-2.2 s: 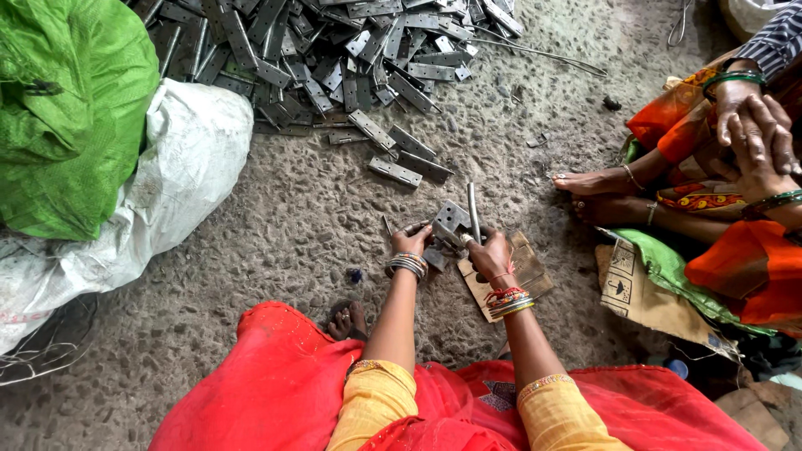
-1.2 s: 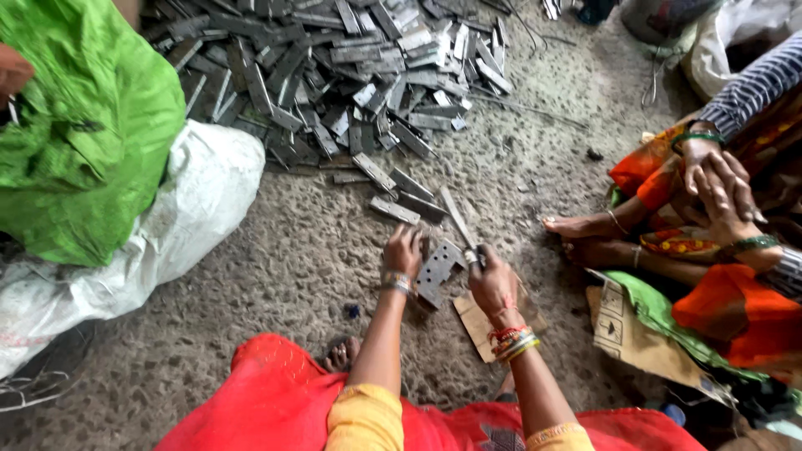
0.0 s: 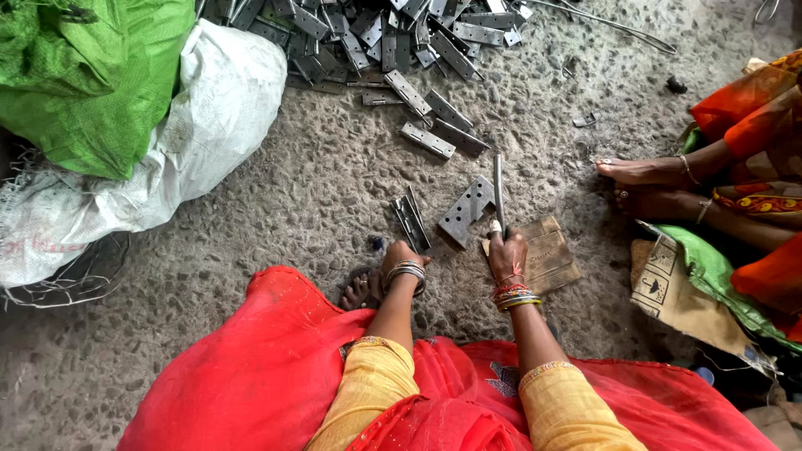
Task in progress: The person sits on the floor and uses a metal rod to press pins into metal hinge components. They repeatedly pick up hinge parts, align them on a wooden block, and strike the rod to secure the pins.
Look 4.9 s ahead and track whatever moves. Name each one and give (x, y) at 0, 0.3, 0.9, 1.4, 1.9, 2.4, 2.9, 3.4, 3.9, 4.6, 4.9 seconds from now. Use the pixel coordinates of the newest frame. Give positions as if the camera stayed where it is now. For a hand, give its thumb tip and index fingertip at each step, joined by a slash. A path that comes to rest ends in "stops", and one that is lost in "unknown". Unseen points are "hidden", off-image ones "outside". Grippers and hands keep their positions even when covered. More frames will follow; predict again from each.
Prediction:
metal rod: (499, 194) (488, 206) (481, 207) (480, 211) (475, 210) (469, 210) (485, 162) (489, 139) (467, 187) (473, 188) (466, 189)
dark metal hinge: (409, 223) (409, 223) (405, 199) (406, 189) (434, 183) (434, 180) (447, 177) hidden hidden hidden hidden
left hand: (427, 259)/(407, 256) (412, 252)/(403, 251) (403, 207)/(401, 213) (395, 186)/(393, 191) (443, 180)/(440, 178) (449, 179)/(443, 178) (445, 168)/(444, 166) (433, 163)/(434, 161) (443, 174)/(444, 162) (446, 164)/(449, 161) (446, 175)/(448, 171)
right hand: (495, 223)/(500, 232) (485, 233)/(489, 243) (479, 233)/(484, 242) (480, 236)/(487, 243) (475, 235)/(480, 243) (473, 240)/(474, 245) (489, 198)/(481, 208) (499, 198)/(496, 207) (495, 206)/(491, 212) (494, 205)/(494, 216) (487, 213)/(491, 221)

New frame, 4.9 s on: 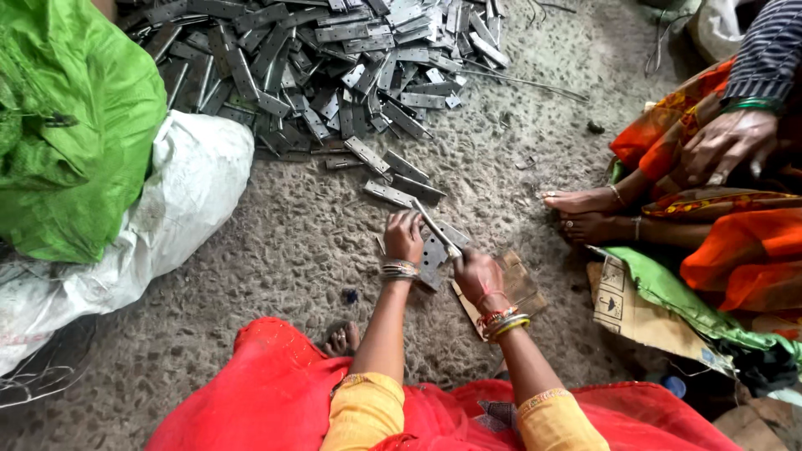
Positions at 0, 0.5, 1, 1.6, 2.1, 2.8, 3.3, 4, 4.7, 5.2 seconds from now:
metal rod: (435, 228) (453, 219) (458, 178) (446, 221) (456, 175) (461, 204) (507, 242) (516, 246) (513, 249) (504, 245)
dark metal hinge: hidden (406, 226) (411, 232) (418, 232) (418, 223) (410, 229) (444, 248) (449, 250) (447, 250) (442, 247)
left hand: (415, 217)/(416, 213) (412, 221)/(408, 216) (409, 222)/(406, 220) (413, 215)/(413, 211) (414, 218)/(413, 214) (415, 222)/(413, 220) (454, 227)/(446, 226) (449, 233)/(441, 229) stops
right hand: (458, 246)/(463, 253) (465, 247)/(463, 259) (470, 224)/(465, 233) (467, 240)/(467, 254) (463, 236)/(468, 242) (464, 245)/(465, 257) (488, 244)/(481, 251) (497, 240)/(493, 253) (491, 241)/(488, 252) (489, 242)/(485, 252)

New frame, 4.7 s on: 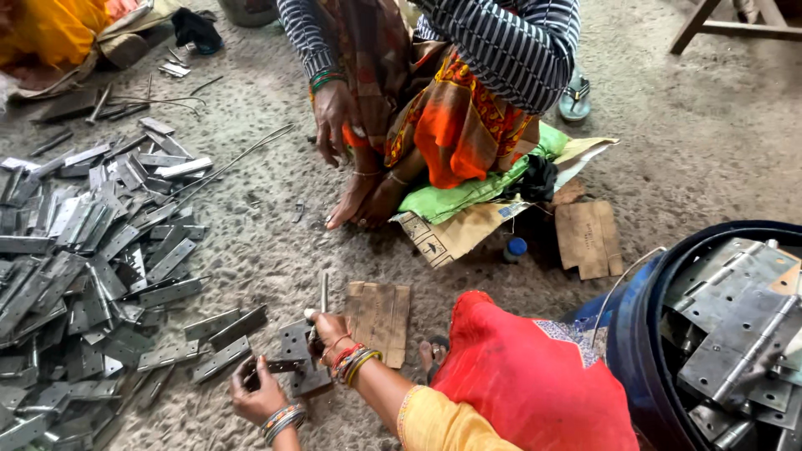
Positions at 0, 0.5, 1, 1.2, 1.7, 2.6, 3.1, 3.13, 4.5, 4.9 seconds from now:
metal rod: (325, 298) (315, 305) (319, 302) (325, 298) (291, 310) (257, 316) (262, 305) (260, 303) outside (264, 328)
dark metal hinge: (277, 367) (269, 371) (271, 368) (275, 362) (273, 381) (276, 388) (278, 392) (277, 390) stops
left hand: (259, 358)/(251, 363) (253, 360)/(247, 364) (257, 355)/(250, 361) (260, 353)/(252, 357) (264, 364)/(253, 372) (300, 393)/(288, 383) (292, 375)/(288, 376) (293, 377)/(288, 378) (275, 382)/(271, 384) (276, 378)/(268, 376)
right hand: (304, 313)/(312, 322) (302, 317)/(308, 327) (305, 315)/(311, 326) (304, 317)/(309, 326) (278, 322)/(284, 330) (238, 344)/(248, 359) (249, 335)/(260, 348) (249, 337)/(260, 350) (61, 326)/(80, 321) (301, 348)/(307, 343)

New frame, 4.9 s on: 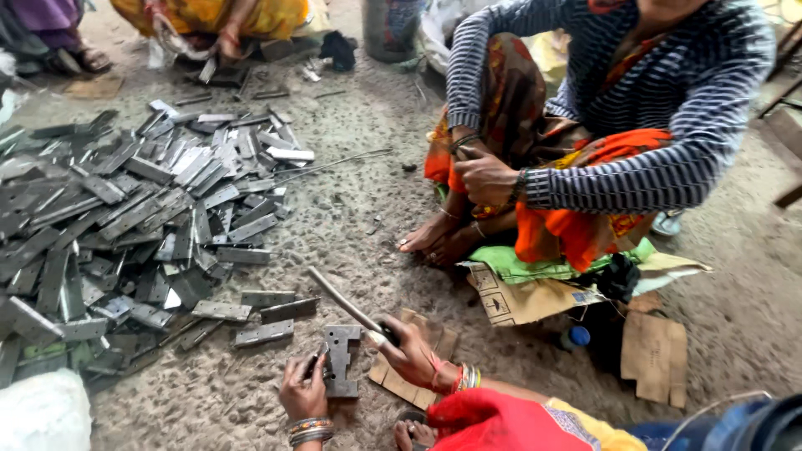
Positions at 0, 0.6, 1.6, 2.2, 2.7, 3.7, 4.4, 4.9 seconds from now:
metal rod: (347, 304) (351, 340) (342, 345) (353, 320) (346, 335) (356, 317) (346, 336) (365, 309)
dark metal hinge: (313, 366) (310, 353) (304, 352) (305, 360) (312, 343) (298, 360) (303, 355) (305, 346)
left hand: (319, 359)/(312, 354) (314, 346)/(311, 340) (309, 345)/(305, 336) (309, 348)/(306, 341) (312, 345)/(307, 337) (297, 355)/(293, 350) (297, 349)/(295, 339) (309, 358)/(302, 345)
right hand: (374, 335)/(376, 334) (369, 362)/(382, 364) (372, 369)/(381, 368) (377, 352)/(391, 353) (375, 363)/(380, 359) (383, 351)/(379, 350) (376, 355)/(381, 356) (377, 356)/(383, 351)

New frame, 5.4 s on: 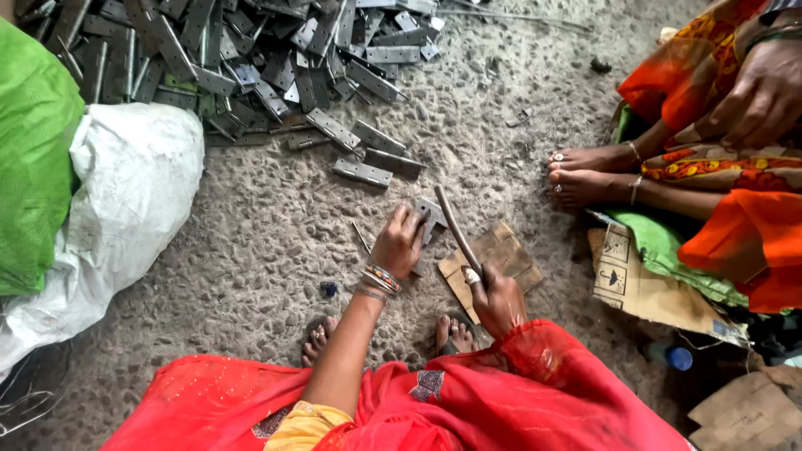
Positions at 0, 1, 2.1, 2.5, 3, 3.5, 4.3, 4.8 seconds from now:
metal rod: (459, 234) (487, 205) (460, 236) (456, 229) (504, 206) (471, 222) (460, 220) (460, 218)
left hand: (422, 224)/(417, 210) (415, 223)/(413, 214) (416, 227)/(413, 217) (425, 225)/(427, 212) (431, 211)/(432, 203) (429, 217)/(429, 209) (423, 212)/(415, 207) (424, 212)/(424, 203)
right hand: (471, 270)/(482, 278) (485, 264)/(490, 260) (470, 273)/(477, 280) (481, 264)/(490, 262) (496, 254)/(500, 247) (481, 258)/(491, 267) (476, 260)/(482, 268) (480, 260)/(490, 264)

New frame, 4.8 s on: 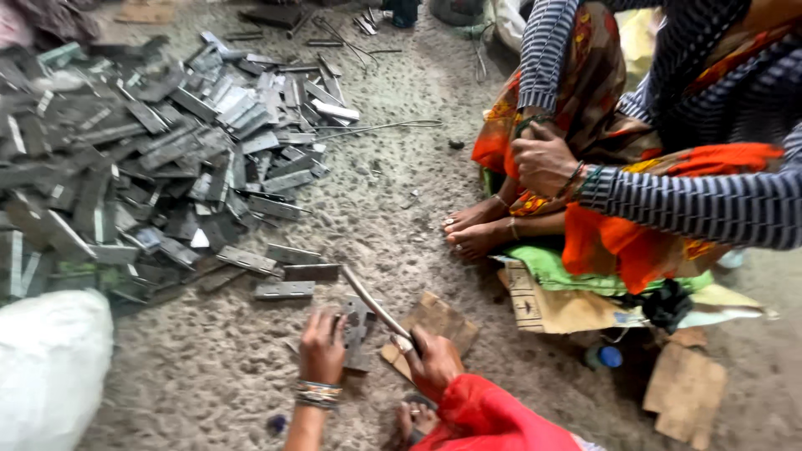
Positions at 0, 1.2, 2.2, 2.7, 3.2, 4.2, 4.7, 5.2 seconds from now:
metal rod: (376, 307) (412, 289) (386, 313) (388, 316) (383, 317) (410, 282) (365, 326) (396, 299)
right hand: (406, 338)/(417, 338) (423, 339)/(428, 342) (411, 347)/(418, 349) (413, 347)/(418, 348) (407, 353)/(416, 349) (412, 341)/(413, 338) (411, 350)/(413, 345) (411, 338)/(419, 346)

